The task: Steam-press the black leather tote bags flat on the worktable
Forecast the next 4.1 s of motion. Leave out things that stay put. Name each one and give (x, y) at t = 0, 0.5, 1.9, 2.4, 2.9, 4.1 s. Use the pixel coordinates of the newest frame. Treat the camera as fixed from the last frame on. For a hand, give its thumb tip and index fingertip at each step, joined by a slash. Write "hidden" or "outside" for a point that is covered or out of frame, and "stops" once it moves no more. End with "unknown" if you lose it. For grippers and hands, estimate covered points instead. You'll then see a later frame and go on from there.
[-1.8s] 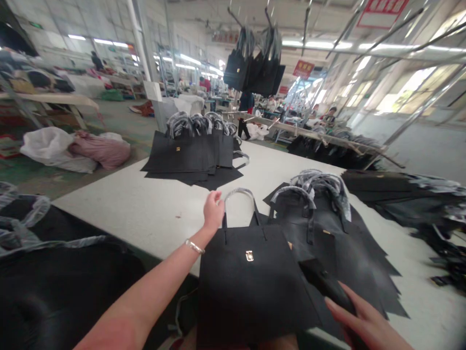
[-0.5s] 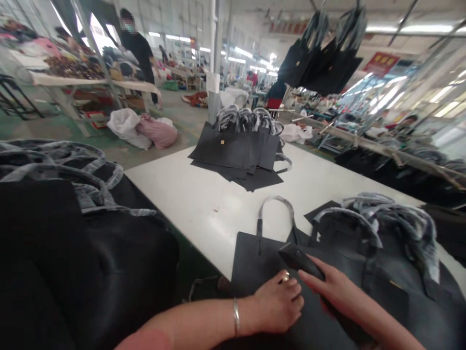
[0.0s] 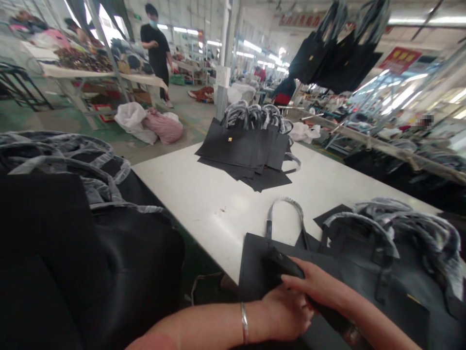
black handheld steamer nozzle: (291, 269) (289, 260) outside (381, 327) (379, 314) outside
black leather tote panel with gold clasp: (280, 290) (277, 292) (223, 237) stops
black leather tote panel with gold clasp: (379, 309) (379, 309) outside (317, 302) (324, 321) outside
left hand: (310, 324)/(304, 319) (309, 322)/(307, 313) outside/(358, 342) (336, 347)/(348, 335) outside/(362, 349) outside
right hand: (286, 277)/(280, 266) (280, 262)/(276, 246) outside (382, 312)/(372, 307) (386, 297)/(378, 293) (438, 331)/(426, 322)

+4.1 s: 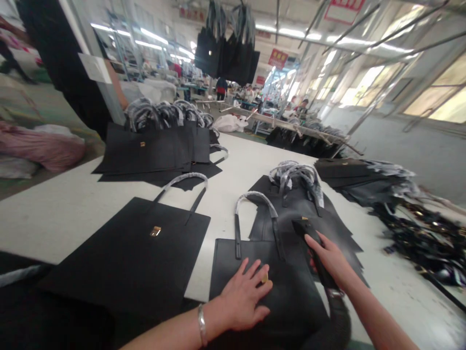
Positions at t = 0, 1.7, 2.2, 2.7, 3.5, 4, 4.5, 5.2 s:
black handheld steamer nozzle: (315, 248) hidden (236, 252) (235, 252) (233, 261) (226, 260) (241, 230) (261, 261)
black leather tote panel with gold clasp: (268, 301) (266, 301) (270, 296) (270, 293) hidden hidden (274, 283) (269, 291)
left hand: (273, 314)/(275, 283) (279, 325)/(280, 293) (280, 323)/(280, 294) (281, 322)/(280, 291) unknown

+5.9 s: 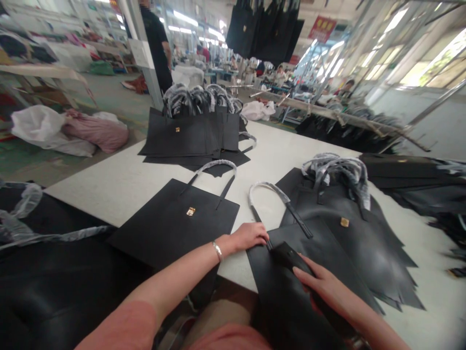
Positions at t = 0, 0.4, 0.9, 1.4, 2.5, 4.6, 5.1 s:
black handheld steamer nozzle: (295, 264) (294, 263) (295, 265) (288, 261) (286, 256) hidden (341, 282)
black leather tote panel with gold clasp: (309, 284) (310, 283) (310, 284) (308, 282) (309, 283) (297, 305) (296, 299)
left hand: (267, 240)/(266, 241) (266, 241)/(264, 245) (258, 228)/(261, 229) (268, 241)/(265, 243) (257, 231)/(263, 228) (279, 235)/(276, 228) (305, 298)/(305, 280)
right hand: (293, 265)/(293, 253) (293, 266)/(292, 254) (293, 268)/(290, 254) (285, 263)/(283, 251) (279, 257)/(273, 253) unknown

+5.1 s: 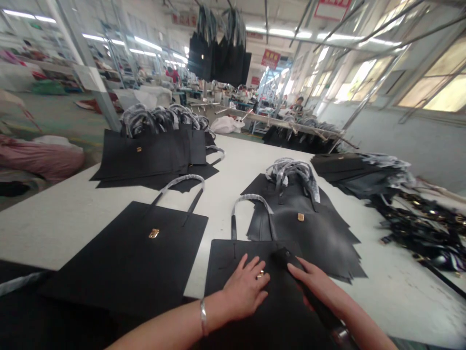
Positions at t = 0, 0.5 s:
black handheld steamer nozzle: (297, 271) (289, 254)
right hand: (288, 263)/(286, 258) (284, 251)/(285, 243)

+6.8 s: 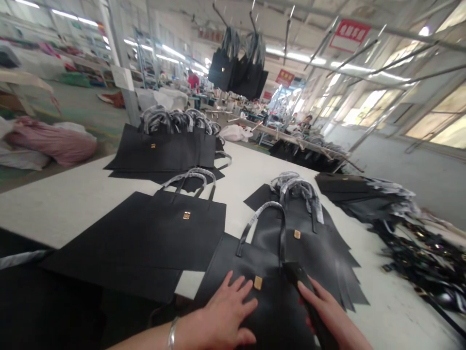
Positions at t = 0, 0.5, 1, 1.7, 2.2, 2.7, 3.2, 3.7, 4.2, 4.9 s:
black handheld steamer nozzle: (304, 290) (297, 279) (307, 283) (322, 289) (306, 284) (261, 264) (262, 249) (246, 259) (256, 248) (254, 267)
black leather tote panel with gold clasp: (253, 306) (252, 294) (257, 297) (260, 301) (270, 309) (264, 304) (265, 302) (274, 303) (276, 303) (278, 311)
left hand: (260, 335)/(261, 298) (270, 310)/(274, 284) (271, 312)/(275, 284) (272, 311)/(277, 286) (287, 324)/(284, 291) (263, 321)/(265, 299) (260, 324)/(266, 300) (276, 330)/(278, 302) stops
right hand: (298, 279)/(298, 273) (293, 265)/(290, 269) unknown

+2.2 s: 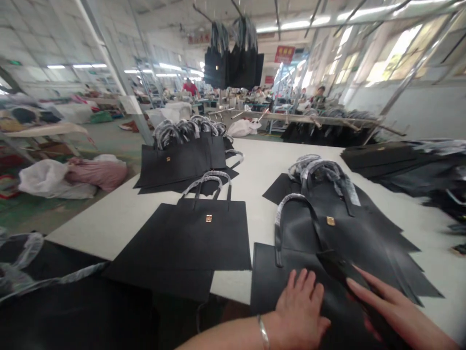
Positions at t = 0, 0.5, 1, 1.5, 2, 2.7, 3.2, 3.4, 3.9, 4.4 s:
black handheld steamer nozzle: (348, 278) (291, 260) (289, 244) (273, 256) (281, 243) (282, 264) (415, 308) outside outside outside
black leather tote panel with gold clasp: (309, 306) (302, 302) (302, 299) (313, 300) (315, 300) (319, 308) (304, 304) (299, 303) (301, 278) (288, 260)
left hand: (332, 323)/(322, 287) (303, 320)/(302, 296) (300, 324)/(303, 297) (320, 329)/(317, 298) (321, 328)/(315, 298) (323, 328)/(318, 297) (292, 292)/(294, 276) (298, 279)/(295, 266) outside/(395, 344) (350, 308)/(355, 315)
right hand: (345, 280)/(345, 268) (286, 252)/(286, 258) (278, 239)/(279, 236) (265, 249)/(269, 258) (270, 240)/(271, 243) (268, 255)/(268, 259) (392, 289)/(385, 278) outside/(441, 348) outside outside

